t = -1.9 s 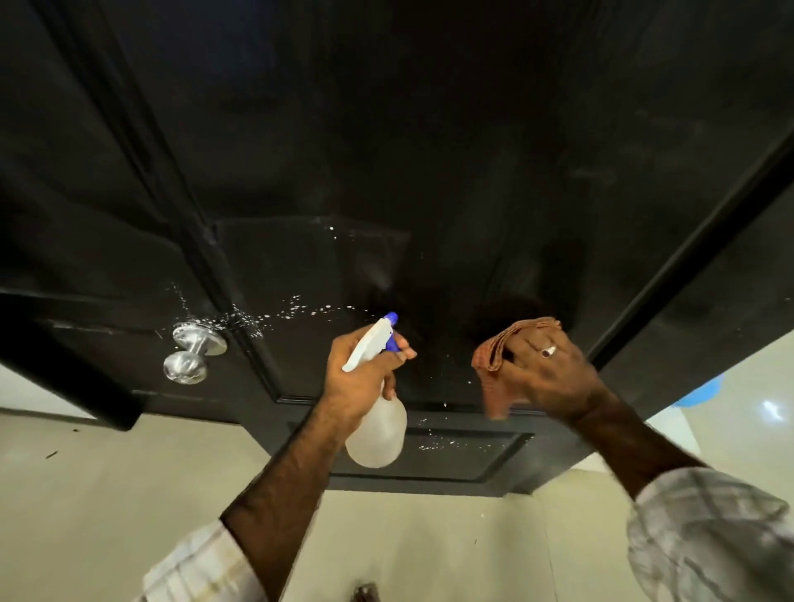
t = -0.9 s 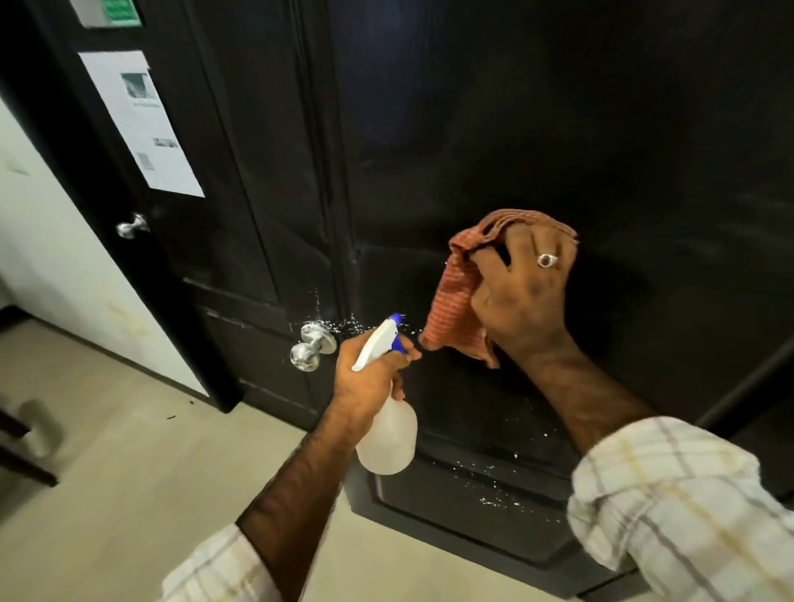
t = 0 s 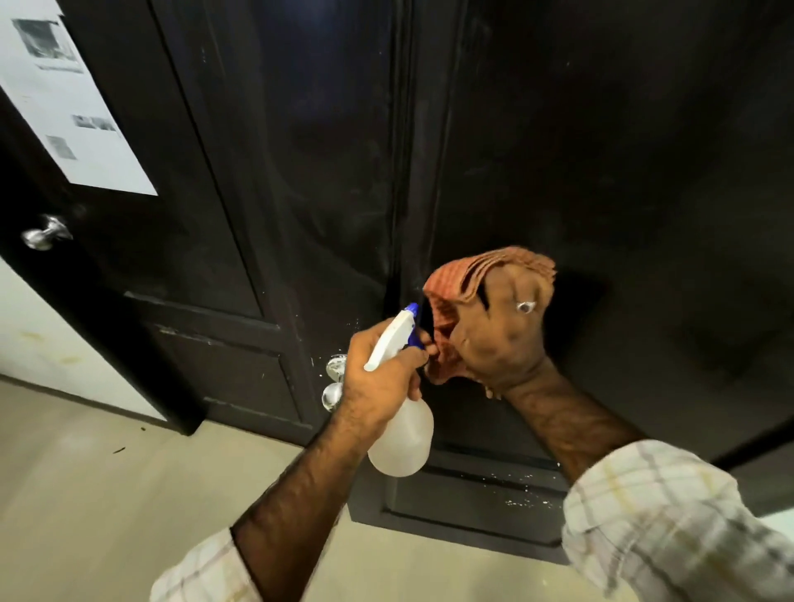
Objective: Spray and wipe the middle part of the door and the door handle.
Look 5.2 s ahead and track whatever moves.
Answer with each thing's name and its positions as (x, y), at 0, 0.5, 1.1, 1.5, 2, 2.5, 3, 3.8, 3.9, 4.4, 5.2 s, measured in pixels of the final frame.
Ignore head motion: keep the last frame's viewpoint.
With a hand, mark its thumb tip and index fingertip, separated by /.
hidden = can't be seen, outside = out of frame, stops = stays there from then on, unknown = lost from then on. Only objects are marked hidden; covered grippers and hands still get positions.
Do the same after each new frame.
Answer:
white spray bottle with blue nozzle: (399, 411) (401, 451) (340, 430) (307, 393) (266, 422) (234, 412) (338, 446) (380, 525) (362, 504) (199, 366) (211, 351)
orange checked cloth: (465, 298) (528, 322) (436, 318) (413, 332) (358, 306) (330, 319) (471, 386) (492, 402) (510, 387) (408, 335) (417, 336)
left hand: (421, 355)/(406, 331) (415, 382)/(409, 356) (351, 356)/(336, 327) (323, 327)/(331, 317) (281, 347)/(286, 335) (249, 335)/(248, 321) (365, 376)/(372, 366) (446, 440)/(422, 409) (418, 412)/(395, 382) (263, 301)/(259, 299) (266, 301)/(267, 311)
right hand: (466, 291)/(467, 280) (517, 316)/(539, 298) (463, 323)/(446, 297) (429, 359)/(418, 326) (370, 290)/(362, 274) (347, 304)/(343, 289) (509, 356)/(517, 370) (524, 392)/(515, 374) (532, 376)/(533, 362) (377, 339)/(389, 336) (400, 351)/(413, 345)

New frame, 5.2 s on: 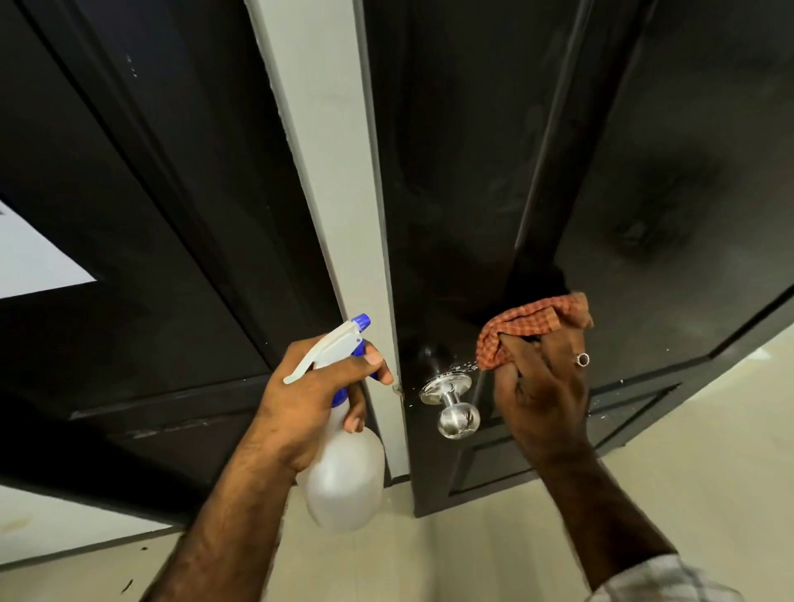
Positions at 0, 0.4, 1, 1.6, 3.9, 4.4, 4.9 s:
white spray bottle with blue nozzle: (341, 444) (344, 478) (455, 529) (468, 538) hidden hidden (603, 463)
orange checked cloth: (527, 323) (513, 379) (510, 362) (523, 344) (628, 312) (663, 319) (693, 326)
left hand: (373, 356)/(378, 367) (368, 379)/(367, 383) (472, 414)/(436, 406) (496, 434)/(455, 418) unknown
right hand: (523, 346)/(518, 334) (508, 406)/(504, 385) (513, 386)/(504, 371) (528, 361)/(514, 351) (607, 340)/(602, 329) unknown

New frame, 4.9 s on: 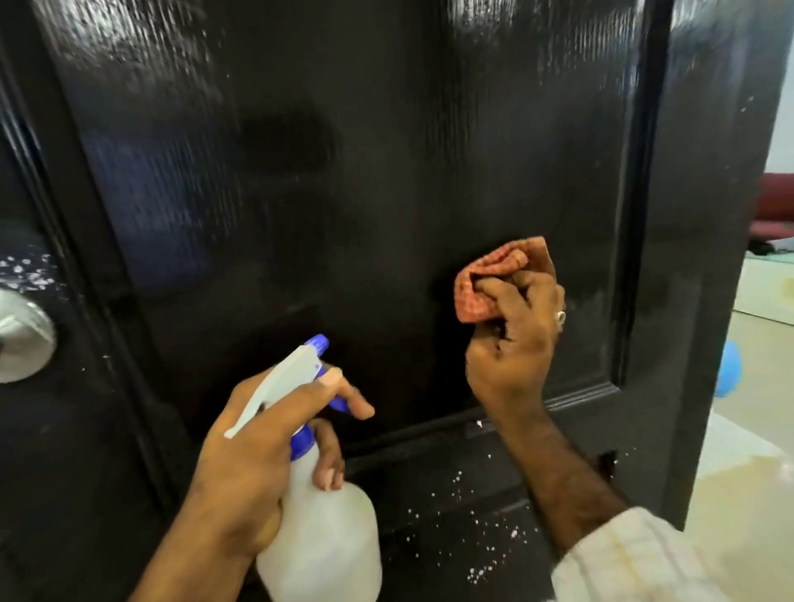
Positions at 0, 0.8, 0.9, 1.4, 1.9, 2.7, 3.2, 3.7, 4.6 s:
white spray bottle with blue nozzle: (313, 503) (363, 444) (375, 443) (442, 435) (528, 407) (572, 387) (545, 400) (552, 416) (300, 490)
orange checked cloth: (496, 273) (510, 401) (558, 346) (591, 349) (673, 302) (695, 183) (637, 319) (629, 368) (448, 292)
left hand: (345, 379)/(357, 403) (383, 328)/(398, 354) (401, 329)/(412, 357) (464, 321)/(475, 355) (572, 290)/(574, 327) (616, 268)/(621, 303) (593, 284)/(598, 314) (605, 305)/(602, 329) (315, 372)/(345, 400)
right hand: (495, 321)/(481, 288) (503, 407)/(480, 412) (555, 355)/(529, 336) (576, 362)/(572, 346) (651, 331)/(659, 295) (671, 210)/(710, 159) (621, 354)/(625, 315) (608, 404)/(608, 366) (419, 334)/(413, 289)

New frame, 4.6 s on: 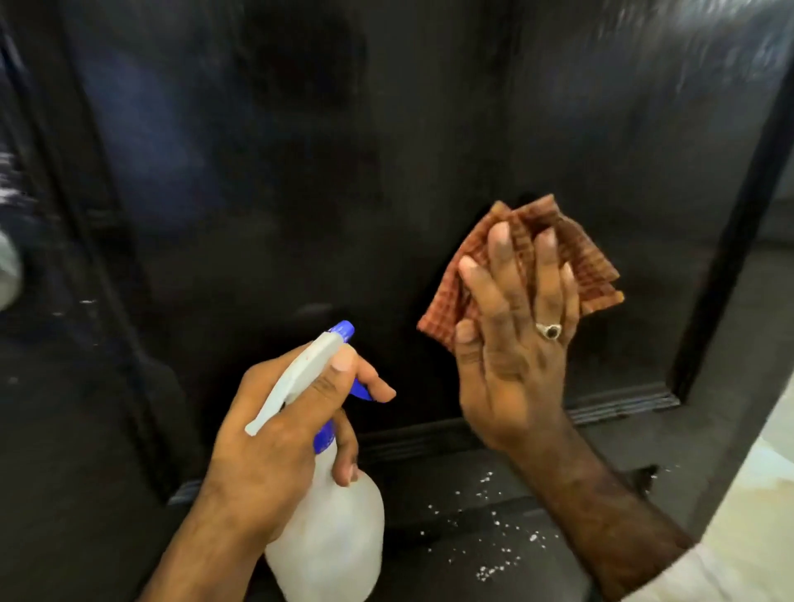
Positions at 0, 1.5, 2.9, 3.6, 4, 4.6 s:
white spray bottle with blue nozzle: (323, 496) outside outside outside outside outside
orange checked cloth: (521, 267) (43, 407) (225, 475) (310, 488) (261, 499) (227, 449)
left hand: (351, 349)/(382, 387) outside outside outside outside outside
right hand: (476, 315)/(474, 258) (60, 453)/outside (208, 520)/(184, 469) (285, 526)/(267, 483) (248, 540)/(209, 503) (188, 495)/(171, 444)

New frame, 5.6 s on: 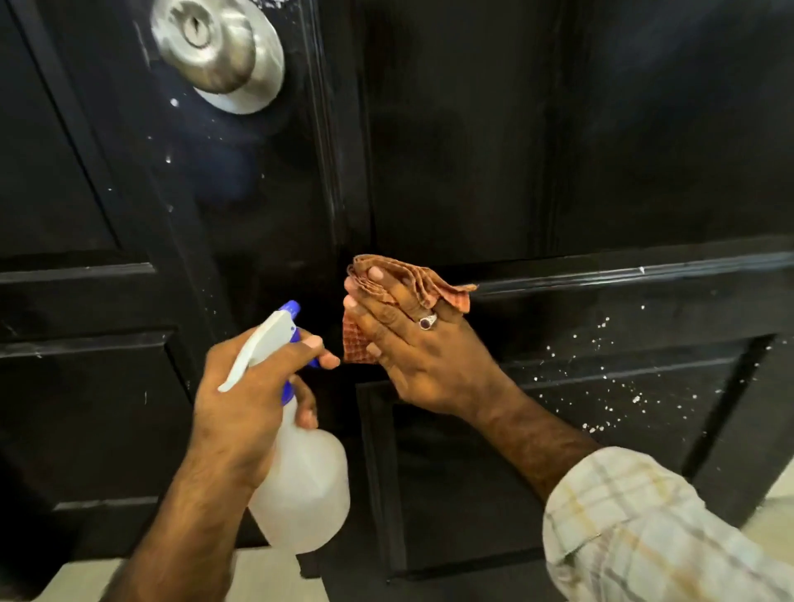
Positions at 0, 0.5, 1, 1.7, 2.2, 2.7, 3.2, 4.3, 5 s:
white spray bottle with blue nozzle: (295, 456) (469, 398) (484, 401) (480, 351) (484, 369) (626, 359) (670, 345) (773, 338) (745, 338)
orange checked cloth: (395, 298) (713, 273) (634, 305) (678, 285) (600, 301) (732, 269) (755, 267) outside outside
left hand: (314, 335)/(322, 341) (521, 297)/(517, 311) (540, 317)/(547, 333) (540, 274)/(538, 286) (536, 289)/(543, 297) (678, 288)/(681, 293) (734, 279)/(725, 286) outside (781, 337)/(782, 341)
right hand: (381, 338)/(359, 289) (681, 283)/(712, 238) (627, 312)/(650, 271) (681, 285)/(695, 253) (566, 328)/(580, 280) (698, 290)/(727, 251) (735, 296)/(743, 251) outside unknown

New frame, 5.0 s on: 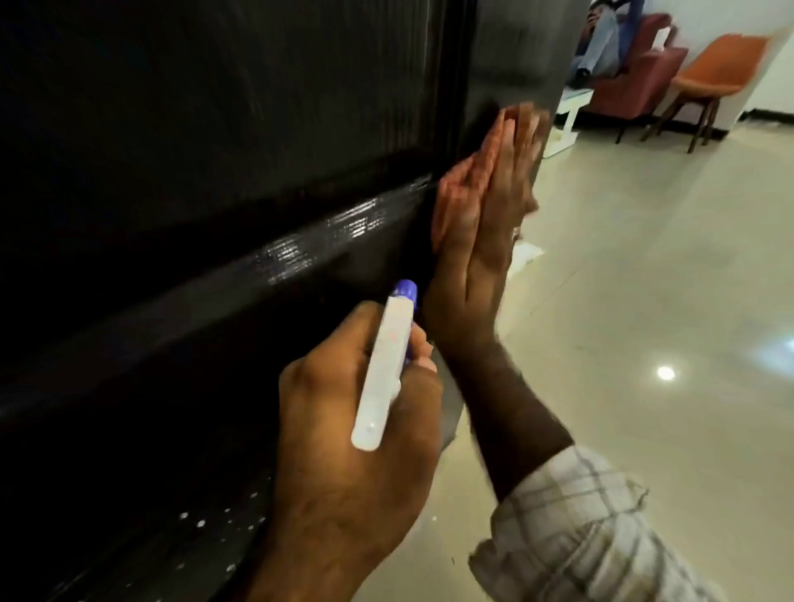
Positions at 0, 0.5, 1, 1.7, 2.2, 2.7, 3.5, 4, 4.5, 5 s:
white spray bottle with blue nozzle: (386, 372) (359, 577) outside outside (390, 572) outside outside outside outside outside
orange checked cloth: (462, 273) (444, 343) (429, 390) (442, 409) (450, 363) (435, 440) (434, 454) (406, 491) (381, 516) (342, 563)
left hand: (431, 356)/(433, 361) (386, 460)/(388, 463) (379, 501)/(381, 508) (414, 523)/(400, 525) (404, 534)/(397, 534) (385, 573)/(373, 555) (370, 595)/(367, 581) outside outside outside

